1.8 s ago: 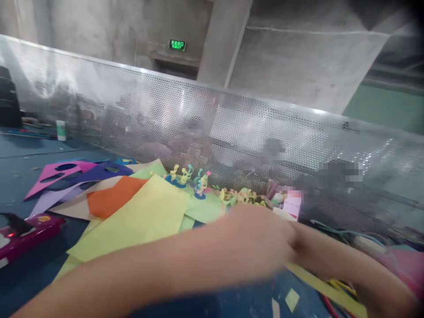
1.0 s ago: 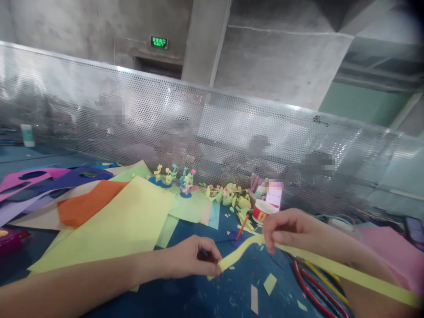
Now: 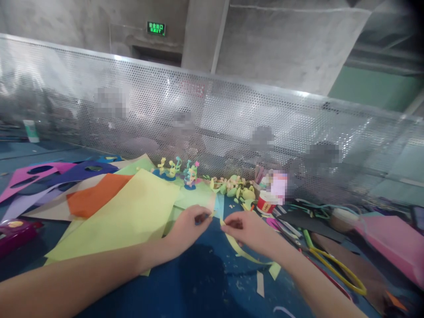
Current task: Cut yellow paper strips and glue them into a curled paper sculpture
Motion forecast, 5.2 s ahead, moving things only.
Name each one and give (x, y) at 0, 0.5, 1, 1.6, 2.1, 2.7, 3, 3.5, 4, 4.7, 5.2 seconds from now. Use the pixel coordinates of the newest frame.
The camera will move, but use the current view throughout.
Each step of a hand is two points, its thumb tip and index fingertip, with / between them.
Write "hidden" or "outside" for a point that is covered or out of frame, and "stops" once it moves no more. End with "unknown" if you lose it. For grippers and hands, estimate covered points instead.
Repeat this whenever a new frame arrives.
yellow paper strip: (237, 248) (233, 250) (215, 232) (210, 238) (200, 235) (193, 232) (196, 235) (199, 234) (208, 239) (196, 242) (195, 238)
left hand: (210, 218)/(213, 217) (209, 210)/(207, 207) (217, 218)/(216, 215) (220, 217)/(218, 209) (217, 216)/(213, 206) (215, 214)/(216, 212) (215, 219)/(216, 207) (217, 216)/(218, 209) (220, 223)/(218, 211) (222, 230)/(220, 219) (221, 228)/(222, 227)
right hand: (224, 228)/(227, 235) (215, 216)/(220, 220) (217, 213)/(221, 215) (219, 212)/(219, 213) (220, 217)/(222, 216) (225, 220)/(218, 215) (223, 218)/(222, 215) (222, 218)/(220, 208) (223, 217)/(220, 211) (223, 219)/(224, 223) (226, 217)/(226, 220)

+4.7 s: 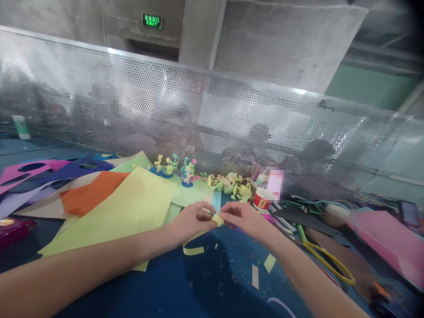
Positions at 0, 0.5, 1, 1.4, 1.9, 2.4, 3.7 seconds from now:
yellow paper strip: (192, 238) (192, 235) (192, 235) (186, 239) (214, 243) (198, 226) (207, 244)
left hand: (218, 226)/(216, 215) (217, 224)/(218, 222) (217, 226)/(222, 216) (217, 218)/(217, 217) (215, 211)/(216, 212) (212, 211)/(213, 210) (209, 208)/(218, 218)
right hand: (220, 215)/(220, 219) (223, 213)/(222, 217) (225, 214)/(223, 219) (221, 212)/(219, 213) (218, 219)/(219, 207) (222, 216)/(219, 200) (212, 227)/(206, 224)

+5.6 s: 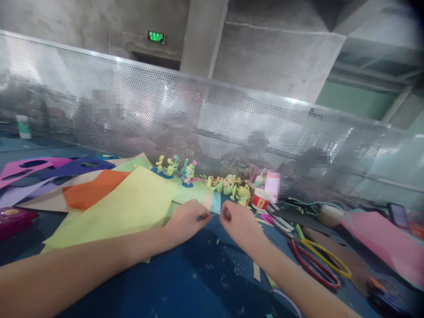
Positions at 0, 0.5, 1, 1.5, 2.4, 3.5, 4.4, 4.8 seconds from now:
yellow paper strip: (216, 215) (230, 244) (225, 233) (226, 237) (222, 235) (227, 235) (221, 238) (219, 237)
left hand: (210, 217)/(209, 222) (208, 212)/(210, 213) (215, 213)/(215, 206) (213, 209)/(211, 203) (219, 215)/(216, 211) (220, 219)/(220, 217) (218, 221)/(218, 217) (218, 222)/(221, 214)
right hand: (226, 213)/(225, 216) (210, 219)/(215, 221) (214, 209)/(215, 211) (218, 209)/(218, 205) (218, 210)/(218, 207) (223, 214)/(225, 219) (225, 216)/(226, 219) (225, 217)/(225, 222)

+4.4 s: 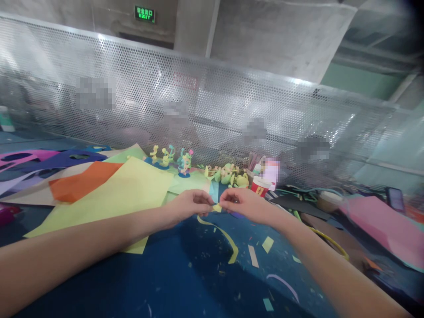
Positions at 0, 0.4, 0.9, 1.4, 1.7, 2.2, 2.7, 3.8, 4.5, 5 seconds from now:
yellow paper strip: (216, 227) (215, 226) (212, 227) (210, 226) (211, 225) (210, 224) (208, 225) stops

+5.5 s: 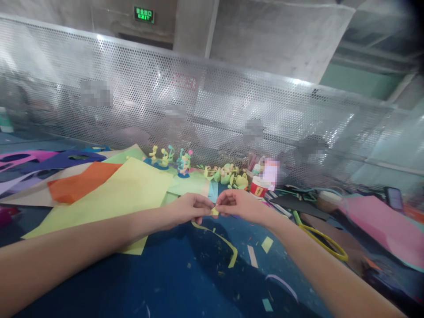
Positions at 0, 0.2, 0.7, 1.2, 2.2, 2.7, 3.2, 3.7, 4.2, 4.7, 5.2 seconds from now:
left hand: (215, 212)/(217, 210) (215, 213)/(217, 209) (213, 213)/(215, 207) (213, 212)/(213, 211) (216, 213)/(214, 218) (213, 211)/(215, 211) (213, 210)/(212, 209) (213, 209)/(212, 210) (211, 207)/(213, 208) (216, 215)/(215, 215) (218, 219)/(216, 220)
right hand: (215, 211)/(218, 208) (216, 212)/(219, 208) (214, 208)/(217, 208) (217, 207)/(219, 207) (214, 206)/(215, 208) (215, 206)/(216, 209) (212, 207)/(214, 210) (211, 205)/(215, 208) (212, 205)/(214, 206) (219, 212)/(217, 215) (219, 212)/(219, 218)

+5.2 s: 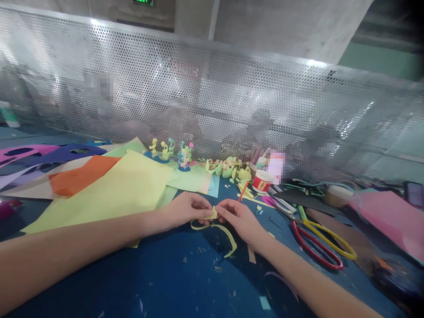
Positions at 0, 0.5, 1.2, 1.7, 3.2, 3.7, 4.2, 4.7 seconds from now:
yellow paper strip: (207, 226) (199, 232) (188, 246) (181, 251) (184, 244) stops
left hand: (215, 215)/(213, 215) (210, 197)/(213, 196) (218, 209)/(218, 216) (218, 216)/(218, 221) (214, 211)/(217, 220) (215, 208)/(215, 218) (212, 206)/(214, 212) (214, 208)/(214, 209)
right hand: (216, 207)/(216, 213) (224, 201)/(223, 203) (220, 207)/(218, 210) stops

